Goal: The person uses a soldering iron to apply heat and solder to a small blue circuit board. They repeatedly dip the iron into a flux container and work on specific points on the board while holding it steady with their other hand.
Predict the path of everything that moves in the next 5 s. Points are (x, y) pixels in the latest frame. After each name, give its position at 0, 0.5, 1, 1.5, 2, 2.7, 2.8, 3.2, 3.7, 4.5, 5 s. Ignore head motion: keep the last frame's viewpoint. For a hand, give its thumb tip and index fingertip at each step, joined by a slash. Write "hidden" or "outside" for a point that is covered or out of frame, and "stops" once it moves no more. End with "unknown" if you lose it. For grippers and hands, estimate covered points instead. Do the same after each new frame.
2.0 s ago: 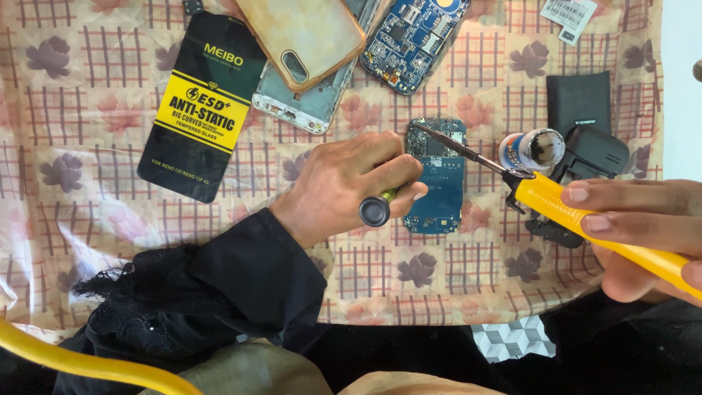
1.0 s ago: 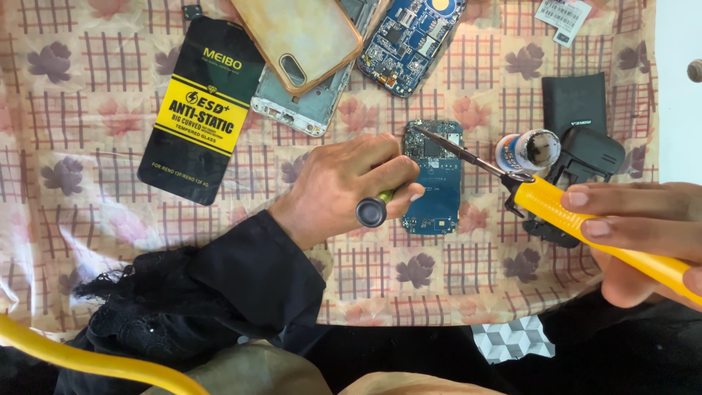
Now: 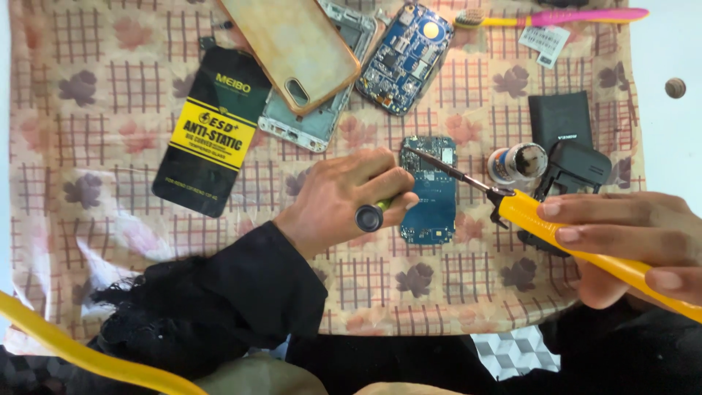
yellow soldering iron: (528, 214) (527, 207) (564, 221) (576, 276) (574, 282) (564, 275) (559, 274) (562, 259) (560, 258) (560, 261) (563, 264)
screwdriver with round black cap: (372, 216) (368, 210) (360, 177) (367, 177) (376, 176) (379, 173) (377, 174) (368, 149) (373, 150) (380, 145) (380, 136)
left hand: (415, 202)/(402, 187) (411, 195)/(400, 183) (405, 174)/(392, 168) (412, 174)/(401, 168) (416, 175)/(403, 167) (414, 172)/(404, 165) (415, 171)/(404, 163) (406, 154)/(398, 151) (409, 155)/(400, 151) (414, 152)/(405, 145) (415, 144)/(406, 137)
right hand: (592, 304)/(594, 266) (567, 287)/(626, 262) (592, 268)/(613, 283) (626, 328)/(639, 303) (634, 342)/(636, 304) (623, 300)/(626, 304) (617, 295)/(619, 308) (678, 332)/outside (653, 318)/(675, 285) (654, 326)/(672, 289) (680, 348)/(687, 299)

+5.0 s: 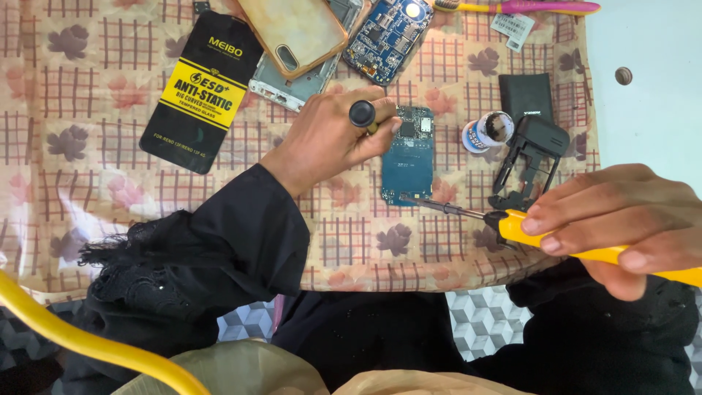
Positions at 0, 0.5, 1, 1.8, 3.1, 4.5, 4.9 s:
yellow soldering iron: (524, 228) (518, 228) (517, 228) (526, 232) (527, 233) (524, 246) (527, 250)
screwdriver with round black cap: (363, 115) (364, 116) (365, 113) (370, 111) (376, 115) (380, 159) (389, 145)
left hand: (395, 123)/(387, 118) (395, 123)/(386, 120) (396, 121)/(385, 119) (400, 121)/(384, 118) (402, 126)/(393, 119) (411, 155)/(391, 147) (417, 151)/(394, 142)
right hand: (620, 295)/(624, 248) (598, 290)/(606, 245) (595, 291)/(601, 246) (598, 277)/(606, 249) (635, 313)/(604, 256) (605, 328)/(596, 262) (616, 336)/(613, 271)

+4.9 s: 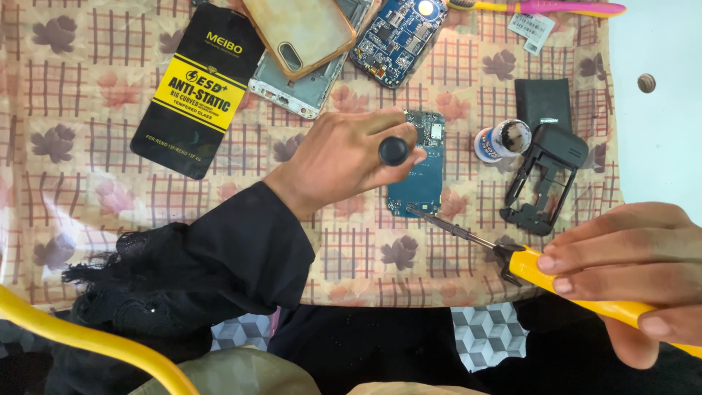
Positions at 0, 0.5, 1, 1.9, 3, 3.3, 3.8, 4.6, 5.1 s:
screwdriver with round black cap: (393, 151) (404, 159) (409, 165) (407, 173) stops
left hand: (421, 159)/(397, 148) (425, 168)/(412, 143) (428, 174)/(413, 145) (428, 179)/(410, 151) (429, 177)/(411, 150) (431, 179)/(414, 149) (425, 189)/(417, 149) (429, 180)/(410, 153) (431, 182)/(412, 152)
right hand: (632, 368)/(631, 298) (649, 380)/(598, 294) (609, 358)/(610, 301) (617, 374)/(591, 303) (624, 380)/(585, 302) (627, 380)/(607, 309) (638, 384)/(586, 297) (623, 386)/(593, 310) (632, 381)/(586, 297)

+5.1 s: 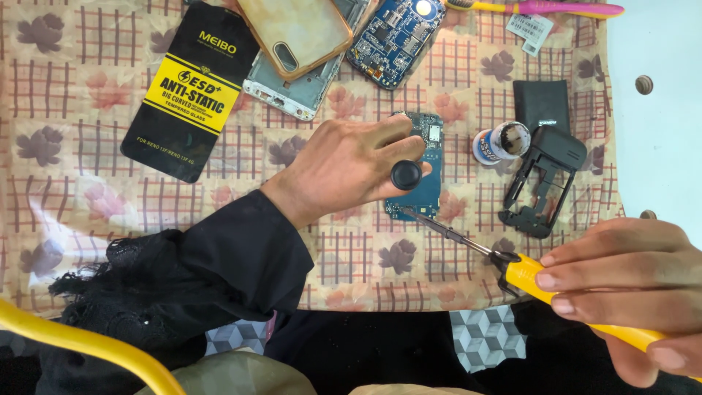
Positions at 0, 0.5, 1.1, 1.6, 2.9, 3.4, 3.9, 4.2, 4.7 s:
yellow soldering iron: (532, 278) (532, 277) (525, 279) (526, 277) (515, 271) stops
right hand: (629, 384)/(583, 299) (629, 385)/(586, 303) (609, 378)/(579, 306) (620, 384)/(598, 316) (596, 366)/(580, 309) (594, 363)/(585, 312) (593, 366)/(613, 322) (605, 371)/(570, 305) (606, 371)/(576, 305)

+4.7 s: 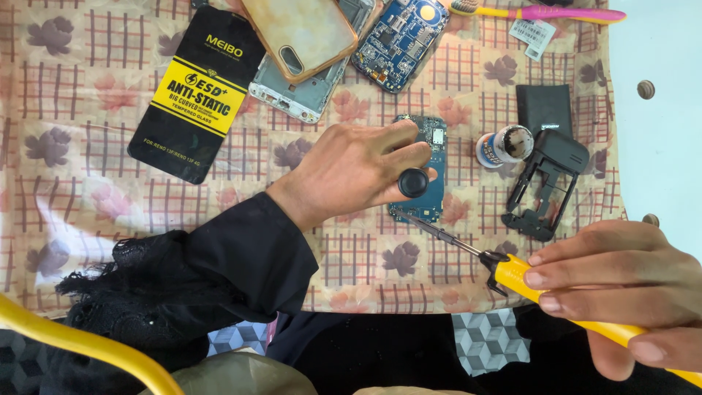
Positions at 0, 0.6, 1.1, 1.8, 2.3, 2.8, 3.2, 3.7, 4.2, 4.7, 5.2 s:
yellow soldering iron: (520, 278) (523, 282) (523, 277) (557, 275) (574, 275) (568, 280) (566, 281) (575, 258) (586, 258) (580, 268) (578, 267)
screwdriver with round black cap: (412, 183) (413, 183) (411, 184) (408, 182) (401, 185) stops
left hand: (428, 192)/(416, 155) (425, 199)/(417, 155) (430, 191)/(415, 159) (430, 189)/(410, 158) stops
right hand: (610, 375)/(580, 309) (605, 378)/(572, 304) (618, 375)/(580, 305) (667, 385)/(606, 297) (604, 316)/(616, 293) (604, 313)/(612, 296) outside/(611, 298) (623, 307)/(656, 303) (623, 288)/(624, 270) (622, 306)/(621, 281) (624, 316)/(605, 279)

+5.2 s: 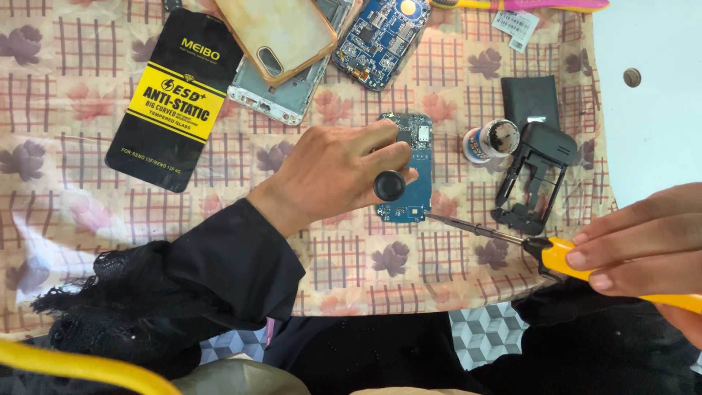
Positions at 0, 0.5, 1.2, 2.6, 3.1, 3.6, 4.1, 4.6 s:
yellow soldering iron: (568, 258) (562, 258) (571, 254) (555, 266) (553, 262) (552, 259) (664, 217) (635, 170)
screwdriver with round black cap: (388, 185) (384, 185) (386, 185) (382, 183) (377, 178) (375, 181) (370, 178) (377, 181)
right hand: (616, 305)/(595, 269) (670, 319)/(607, 294) (655, 327)/(612, 264) (647, 338)/(664, 297) (644, 329)/(665, 288) (654, 330)/(654, 285) (690, 252)/(686, 211) (697, 184)/(651, 162)

